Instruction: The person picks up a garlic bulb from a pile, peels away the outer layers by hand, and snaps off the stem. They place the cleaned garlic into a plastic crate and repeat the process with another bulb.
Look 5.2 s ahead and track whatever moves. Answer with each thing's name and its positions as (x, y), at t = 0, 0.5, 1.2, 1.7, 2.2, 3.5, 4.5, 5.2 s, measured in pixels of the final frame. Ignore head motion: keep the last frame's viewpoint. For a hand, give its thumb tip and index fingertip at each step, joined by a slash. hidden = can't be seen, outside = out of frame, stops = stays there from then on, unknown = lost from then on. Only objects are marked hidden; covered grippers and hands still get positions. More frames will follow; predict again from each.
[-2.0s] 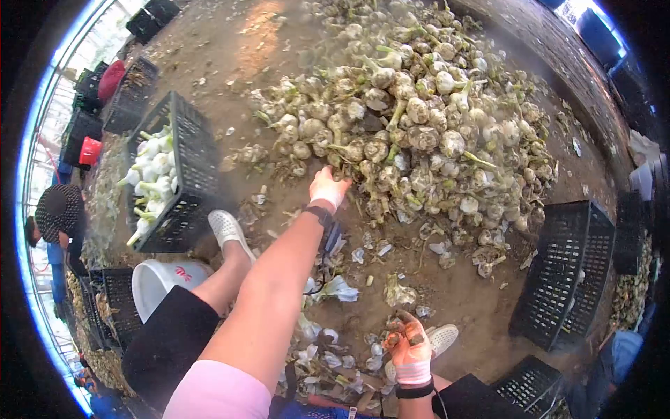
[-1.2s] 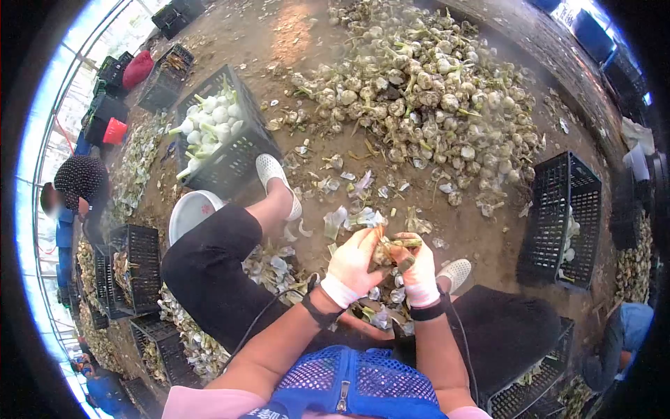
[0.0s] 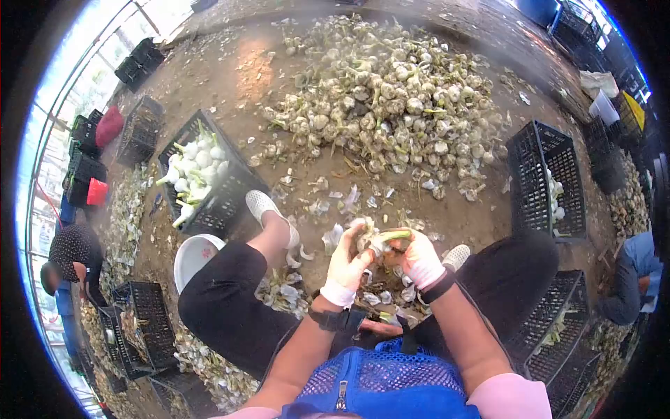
garlic bulb: (370, 243) (362, 232) (392, 246) (390, 254) (420, 247) hidden hidden hidden
garlic bulb: hidden hidden hidden hidden hidden (381, 222) (377, 252) (398, 246)
left hand: (371, 252)/(362, 224) (340, 222)/(351, 212) (381, 250)/(380, 235) (366, 249)/(363, 245) (364, 251)/(357, 239) (372, 213)/(372, 202) (371, 244)/(373, 235) (392, 253)/(386, 228)
right hand: (392, 238)/(387, 231) (416, 221)/(414, 222) (392, 256)/(388, 241) (399, 268)/(383, 243) (431, 250)/(417, 242) (400, 220)/(395, 218) (395, 251)/(390, 244) (402, 254)/(394, 242)

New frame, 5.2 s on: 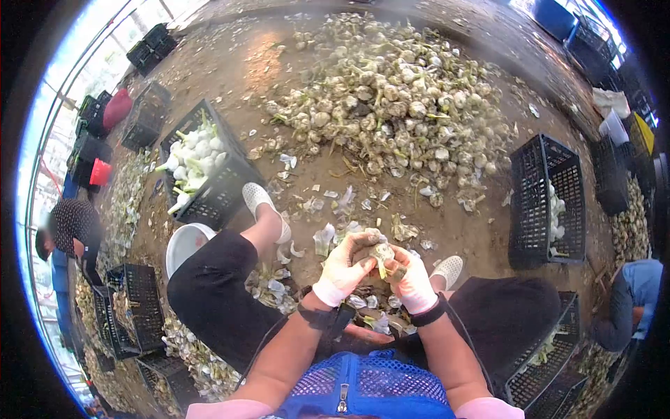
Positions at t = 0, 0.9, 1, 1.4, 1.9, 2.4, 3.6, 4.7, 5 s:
garlic bulb: (381, 253) (386, 258) (387, 254) (386, 254) (420, 264) (570, 195) hidden hidden hidden
garlic bulb: hidden hidden hidden hidden hidden hidden (366, 270) (352, 260) (347, 252)
left hand: (373, 260)/(370, 234) (368, 268)/(364, 264) (372, 279)/(365, 265) (374, 266)/(377, 243) (370, 243)/(366, 227) (370, 198)/(353, 191) (381, 287)/(357, 244) (336, 263)/(350, 238) (354, 257)/(345, 233)
right hand: (385, 262)/(379, 248) (390, 265)/(387, 249) (396, 263)/(391, 245) (410, 263)/(392, 240) (444, 243)/(414, 250) (458, 237)/(448, 230) (378, 262)/(378, 252) (371, 259)/(368, 246) (366, 267)/(361, 259)

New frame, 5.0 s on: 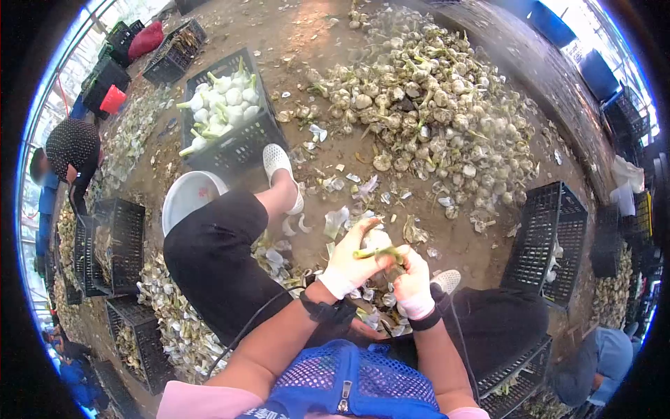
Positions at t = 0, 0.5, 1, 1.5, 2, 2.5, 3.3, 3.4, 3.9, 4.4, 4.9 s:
garlic bulb: (376, 243) (379, 244) (400, 260) (388, 247) (407, 242) (390, 249) hidden hidden hidden hidden hidden
garlic bulb: hidden hidden hidden hidden hidden hidden hidden (358, 89) (394, 197) (400, 249) (381, 246)
left hand: (382, 249)/(377, 223) (370, 253)/(374, 218) (391, 259)/(391, 246) (371, 232)/(371, 227) (361, 251)/(355, 224) (378, 251)/(373, 206) (366, 102)/(360, 89) (366, 104)/(362, 91) (388, 192)/(391, 182) (402, 266)/(401, 227) (388, 245)/(383, 227)
right hand: (391, 262)/(388, 253) (383, 265)/(384, 241) (402, 269)/(401, 252) (396, 260)/(384, 245) (416, 261)/(406, 264) (405, 265)/(386, 263) (396, 237)/(390, 239) (397, 239)/(392, 241) (414, 227)/(409, 225) (419, 244)/(412, 238) (393, 262)/(391, 248)

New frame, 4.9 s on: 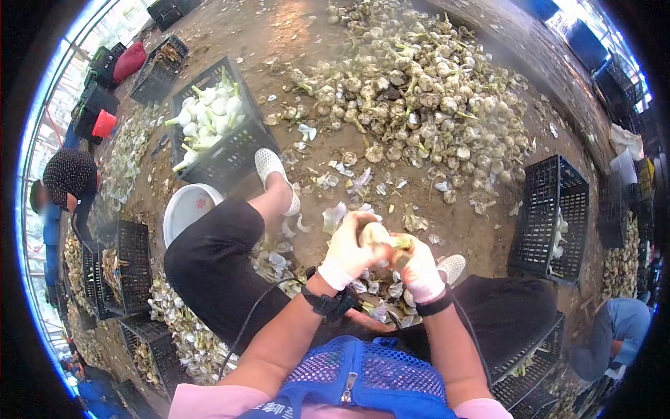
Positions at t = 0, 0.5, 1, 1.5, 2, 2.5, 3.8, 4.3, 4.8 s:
garlic bulb: (375, 239) (364, 239) (375, 233) (380, 250) (406, 244) (264, 141) hidden hidden hidden
garlic bulb: (374, 153) (374, 153) (374, 153) (374, 153) (374, 153) (374, 153) (393, 250) (373, 252) (377, 241)
left hand: (381, 238)/(375, 220) (381, 245)/(367, 219) (376, 246)/(370, 216) (368, 222)/(368, 222) (344, 260)/(344, 241) (272, 152)/(282, 140) (397, 264)/(403, 228) (385, 255)/(386, 238) (382, 237)/(381, 221)
right hand: (389, 254)/(387, 240) (380, 267)/(375, 257) (410, 235)/(401, 228) (387, 264)/(383, 242) (414, 256)/(403, 242) (408, 232)/(398, 224) (415, 237)/(412, 233) (398, 259)/(396, 248) (391, 255)/(388, 247)

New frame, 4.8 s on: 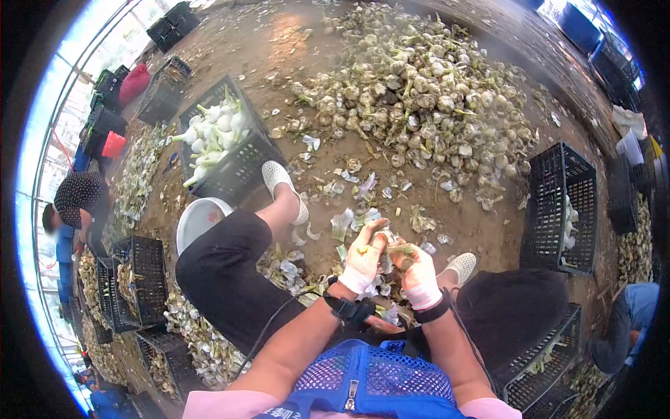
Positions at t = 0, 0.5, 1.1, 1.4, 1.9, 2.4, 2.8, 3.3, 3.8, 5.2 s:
garlic bulb: (383, 243) (344, 226) (396, 247) (393, 249) (379, 241) (215, 89) hidden hidden hidden hidden
garlic bulb: (353, 166) (353, 166) (353, 166) (353, 166) (353, 166) (353, 166) (353, 161) (393, 231) (395, 246) (384, 243)
left hand: (384, 236)/(383, 222) (326, 214)/(343, 206) (379, 247)/(381, 237) (364, 233)/(364, 229) (370, 261)/(368, 219) (277, 117)/(275, 120) (363, 161)/(346, 152) (402, 242)/(395, 211) (400, 259)/(393, 223) (385, 261)/(387, 219)
right hand: (395, 254)/(391, 247) (411, 243)/(408, 228) (392, 257)/(394, 236) (403, 255)/(392, 234) (391, 244)/(383, 233) (397, 234)/(387, 227) (405, 232)/(396, 232) (415, 225)/(411, 224) (411, 240)/(405, 235) (423, 250)/(418, 241)

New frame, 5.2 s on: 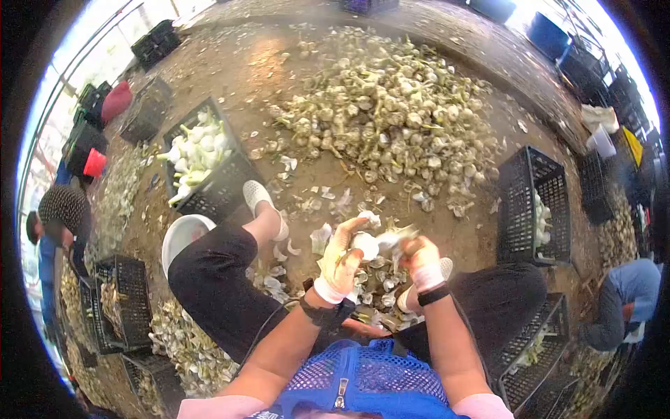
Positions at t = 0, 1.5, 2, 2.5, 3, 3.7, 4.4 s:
garlic bulb: (364, 246) (388, 268) (397, 282) (407, 276) (417, 269) hidden hidden
garlic bulb: hidden hidden hidden hidden hidden (360, 140) (358, 245)
left hand: (368, 255)/(366, 221) (391, 273)/(385, 253) (394, 255)/(391, 252) (416, 275)/(415, 269) (411, 244)/(413, 238) (369, 144)/(359, 142) (370, 267)/(353, 226)
right hand: (401, 251)/(396, 244) (395, 274)/(378, 259) (401, 279)/(388, 276) (383, 297)/(377, 277) (419, 267)/(404, 267) (424, 231)/(419, 224) (383, 239)/(377, 230)

